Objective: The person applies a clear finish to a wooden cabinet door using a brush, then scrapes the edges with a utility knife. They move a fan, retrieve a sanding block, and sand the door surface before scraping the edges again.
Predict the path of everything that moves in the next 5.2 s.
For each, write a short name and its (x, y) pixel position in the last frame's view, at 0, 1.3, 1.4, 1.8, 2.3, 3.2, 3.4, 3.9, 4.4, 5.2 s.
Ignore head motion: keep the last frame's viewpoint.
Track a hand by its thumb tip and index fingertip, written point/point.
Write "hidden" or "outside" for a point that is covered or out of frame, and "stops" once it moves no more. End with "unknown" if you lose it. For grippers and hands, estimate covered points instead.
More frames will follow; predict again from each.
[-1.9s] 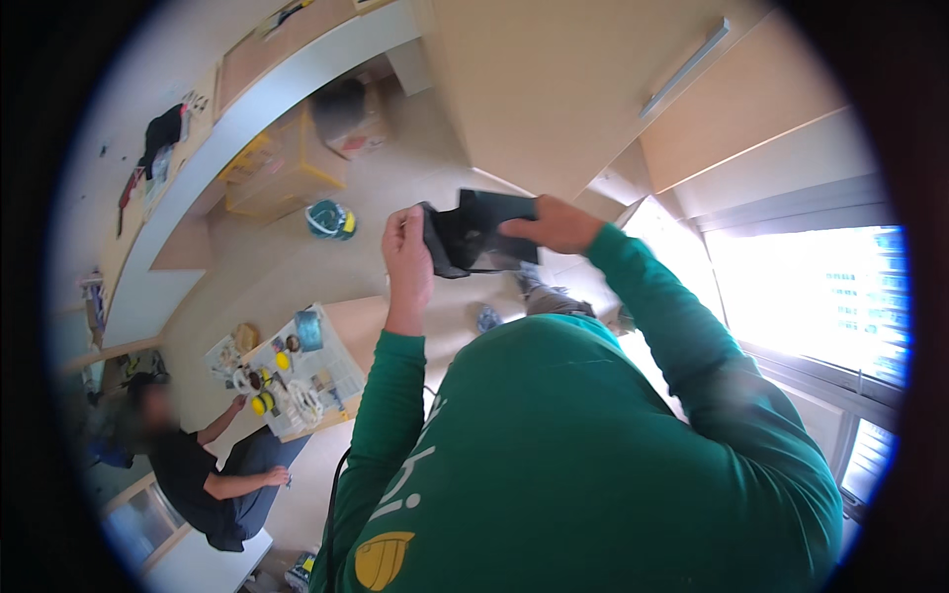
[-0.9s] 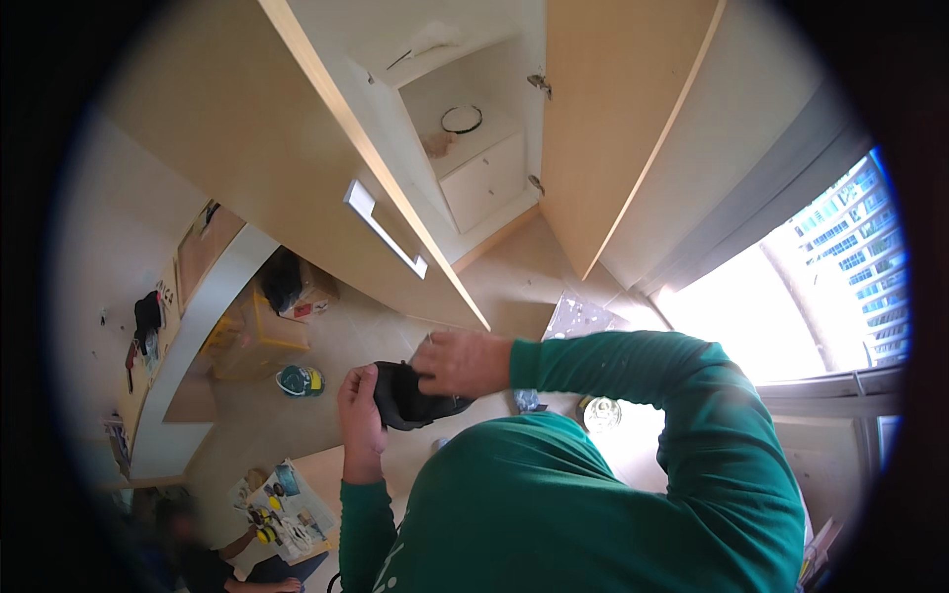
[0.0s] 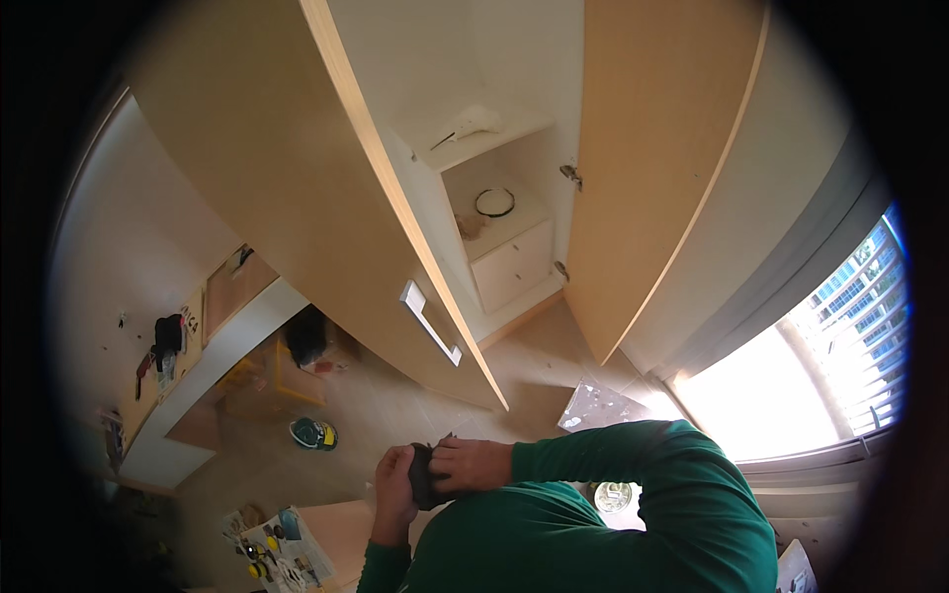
black round container: (424, 476) (432, 481) (419, 494) (370, 530) (296, 555) (285, 560) (286, 565) (321, 568) (311, 565) (311, 565)
blue-grey wide scraper: (289, 525) (289, 525) (289, 525) (289, 525) (289, 525) (309, 520) (312, 517) (321, 513) (312, 493) (366, 414)
left hand: (404, 449)/(412, 452) (406, 466)/(408, 466) (396, 480)/(400, 481) (348, 518)/(357, 517) (304, 563)/(309, 563) (309, 570)/(307, 566) (309, 574)/(305, 569) (345, 580)/(344, 578) outside (303, 526)/(309, 526)
right hand: (462, 494)/(445, 486) (437, 458)/(436, 451) (426, 470)/(426, 464) (400, 519)/(402, 505) (299, 531)/(304, 531) (302, 512)/(303, 496) (309, 505)/(310, 497) (314, 499)/(316, 496) (304, 476)/(309, 478) (382, 404)/(383, 408)

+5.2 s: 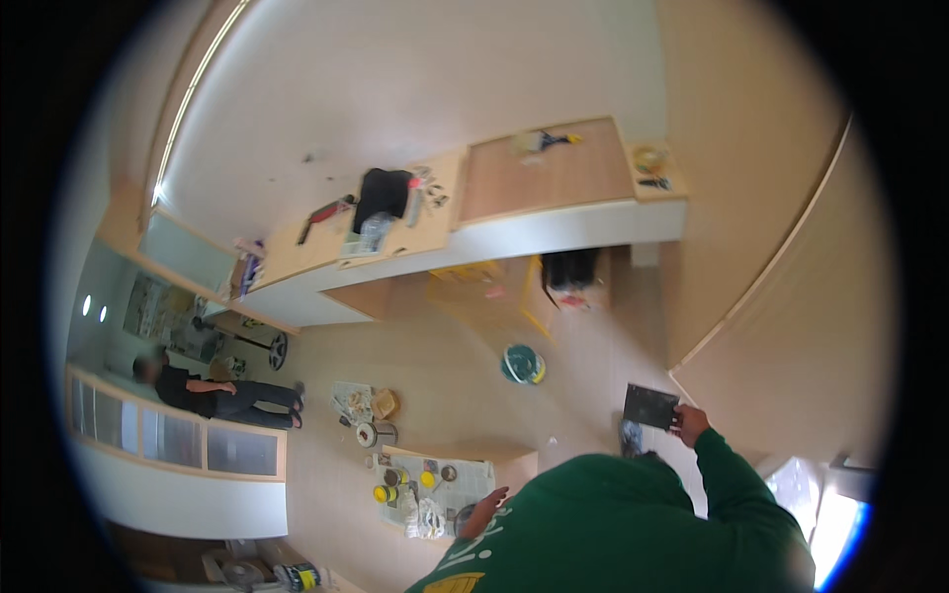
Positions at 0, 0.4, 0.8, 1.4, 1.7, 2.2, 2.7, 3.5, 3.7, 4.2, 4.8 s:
blue-grey wide scraper: (649, 406) (629, 366) (562, 277) (472, 269) (476, 277) (467, 274) (464, 261) (449, 267) (462, 283) (462, 293) (473, 289)
paintbrush with blue and yellow handle: (546, 141) (546, 141) (546, 141) (546, 141) (542, 131) (496, 138) (486, 154) (478, 157) (476, 146) (479, 138) (493, 137)
left hand: (508, 498)/(508, 493) (532, 476)/(530, 485) (535, 347)/(537, 348) (452, 263)/(461, 264) (452, 270)/(464, 272) (447, 269)/(454, 271) (444, 257)/(456, 261) (429, 264)/(437, 266) (444, 281)/(453, 283) (442, 292)/(451, 292) (452, 287)/(460, 289)
right hand: (675, 408)/(672, 411) (657, 356)/(654, 360) (591, 279)/(586, 282) (586, 133)/(587, 123) (575, 124)/(573, 120) (500, 130)/(502, 130) (489, 147)/(489, 147) (480, 145)/(481, 147) (476, 138)/(478, 139) (481, 133)/(484, 132) (494, 120)/(502, 130)

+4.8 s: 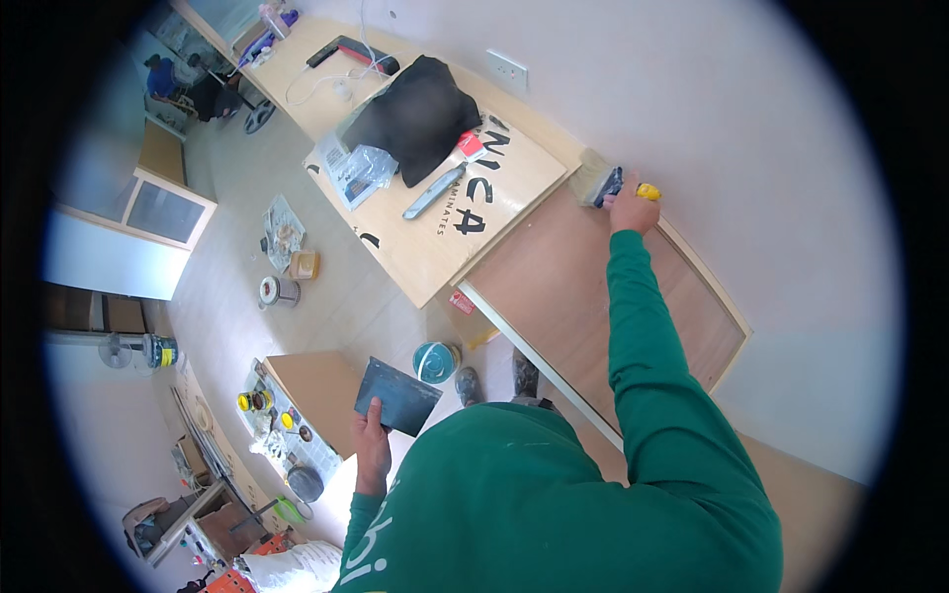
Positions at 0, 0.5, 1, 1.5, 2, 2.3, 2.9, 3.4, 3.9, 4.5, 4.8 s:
blue-grey wide scraper: (397, 396) (401, 382) (408, 390) (381, 402) (395, 380) (405, 381) (412, 375) (432, 372) (529, 317) (552, 319) (548, 322)
paintbrush with blue and yellow handle: (608, 184) (622, 171) (597, 199) (612, 176) (498, 308) (524, 261) (534, 314) (651, 288) (661, 323) (652, 274) (719, 316)
left hand: (371, 399)/(381, 391) (378, 386)/(389, 382) (383, 391)/(396, 390) (356, 406)/(364, 397) (369, 382)/(381, 378) (380, 383)/(393, 381) (385, 374)/(399, 369) (411, 370)/(424, 366) (516, 312)/(516, 319) (540, 313)/(532, 326) (537, 316)/(528, 326)
right hand: (633, 171)/(628, 189) (629, 163)/(626, 182) (624, 175)/(620, 191) (617, 163)/(617, 162) (516, 321)/(509, 308) (538, 282)/(534, 271) (549, 335)/(542, 327) (674, 310)/(672, 292) (668, 346)/(670, 329) (656, 303)/(655, 291) (709, 325)/(709, 315)

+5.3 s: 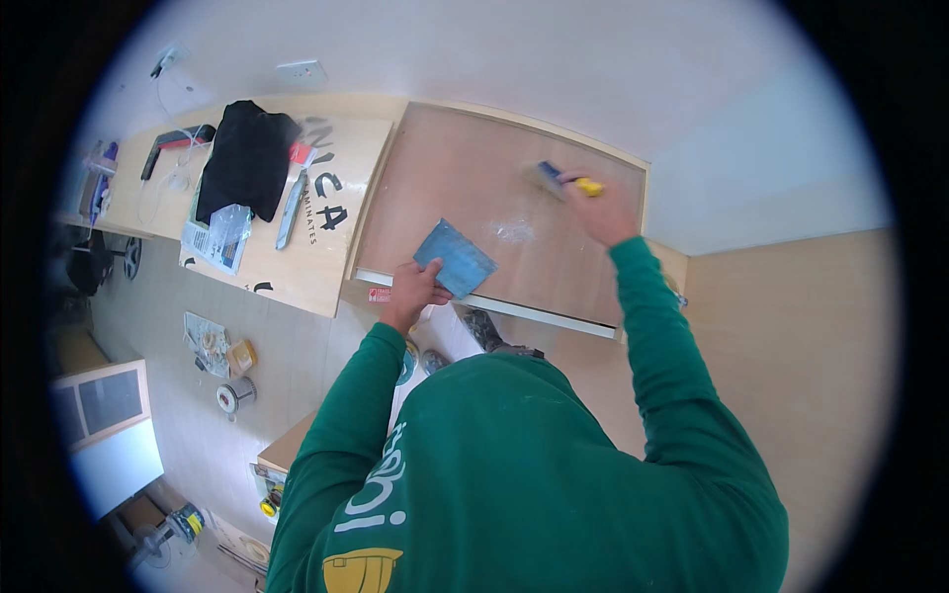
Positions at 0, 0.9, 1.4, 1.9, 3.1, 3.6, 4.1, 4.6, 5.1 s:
paintbrush with blue and yellow handle: (555, 178) (496, 227) (495, 244) (478, 246) (621, 206) (612, 246) (524, 265) (528, 221) (524, 162)
left hand: (440, 259)/(439, 276) (453, 256)/(450, 273) (459, 254)/(455, 271) (459, 253)/(458, 271) (450, 261)/(452, 279) (449, 262)/(451, 280) (445, 269)/(441, 283) stops
right hand: (583, 182)/(582, 178) (505, 238)/(508, 228) (504, 256)/(509, 248) (491, 261)/(492, 249) (601, 217)/(605, 212) (631, 249)/(626, 245) (565, 271)/(559, 265) (544, 235)/(545, 226) (531, 190)/(529, 181)

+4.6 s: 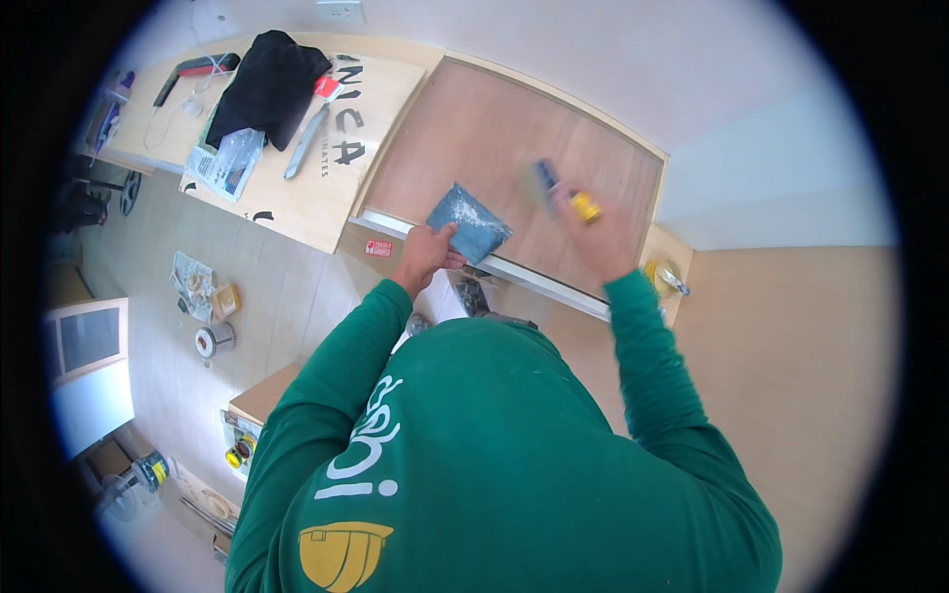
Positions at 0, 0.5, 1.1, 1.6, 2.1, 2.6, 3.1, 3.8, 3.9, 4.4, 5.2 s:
blue-grey wide scraper: (469, 224) (468, 225) (473, 222) (468, 229) (377, 274) (271, 396) (345, 476) (378, 558) (387, 576) outside outside
paintbrush with blue and yellow handle: (552, 182) (558, 125) (621, 188) (549, 174) (492, 275) (435, 298) (398, 242) (460, 419) (475, 420) (438, 437) (414, 517)
left hand: (453, 224)/(448, 239) (454, 227)/(450, 244) (456, 223)/(452, 240) (452, 230)/(450, 248) (355, 284)/(361, 297) (260, 415)/(276, 414) (342, 498)/(354, 491) (385, 572)/(394, 563) (392, 588)/(399, 577) outside outside
right hand: (566, 198)/(568, 190) (560, 152)/(560, 144) (611, 202)/(612, 197) (546, 194)/(553, 189) (527, 283)/(526, 268) (461, 267)/(452, 254) (419, 283)/(423, 270) (453, 421)/(457, 408) (459, 419)/(463, 408) (432, 443)/(436, 434) (405, 523)/(411, 512)

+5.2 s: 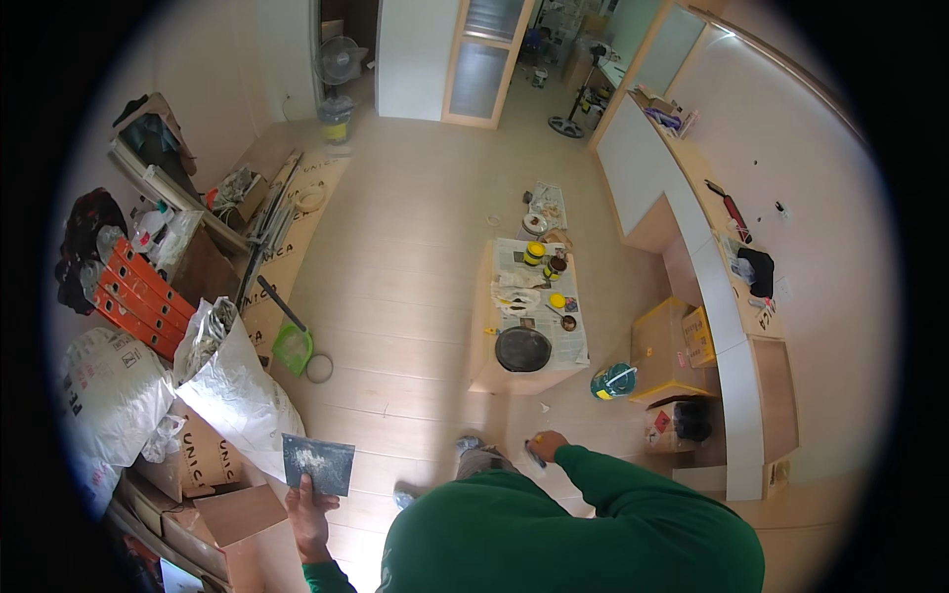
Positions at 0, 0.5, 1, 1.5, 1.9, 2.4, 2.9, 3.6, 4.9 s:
blue-grey wide scraper: (317, 464) (260, 486) (219, 453) (171, 363) (186, 378) (162, 388) (200, 342) (520, 442) (641, 327)
paintbrush with blue and yellow handle: (535, 452) (483, 424) (431, 392) (450, 388) (316, 327) (159, 340) (353, 350) (472, 570) (624, 497)
left hand: (301, 476)/(314, 477) (250, 504)/(269, 510) (211, 467)/(229, 470) (168, 371)/(178, 385) (171, 384)/(171, 387) (146, 387)/(153, 395) (193, 350)/(195, 355) (526, 424)/(514, 425) (643, 301)/(638, 313)
right hand: (526, 445)/(534, 448) (532, 484)/(532, 481) (427, 380)/(430, 378) (445, 378)/(448, 379) (312, 323)/(315, 328) (166, 336)/(168, 335) (353, 361)/(358, 361) (466, 557)/(459, 565) (620, 486)/(611, 501)

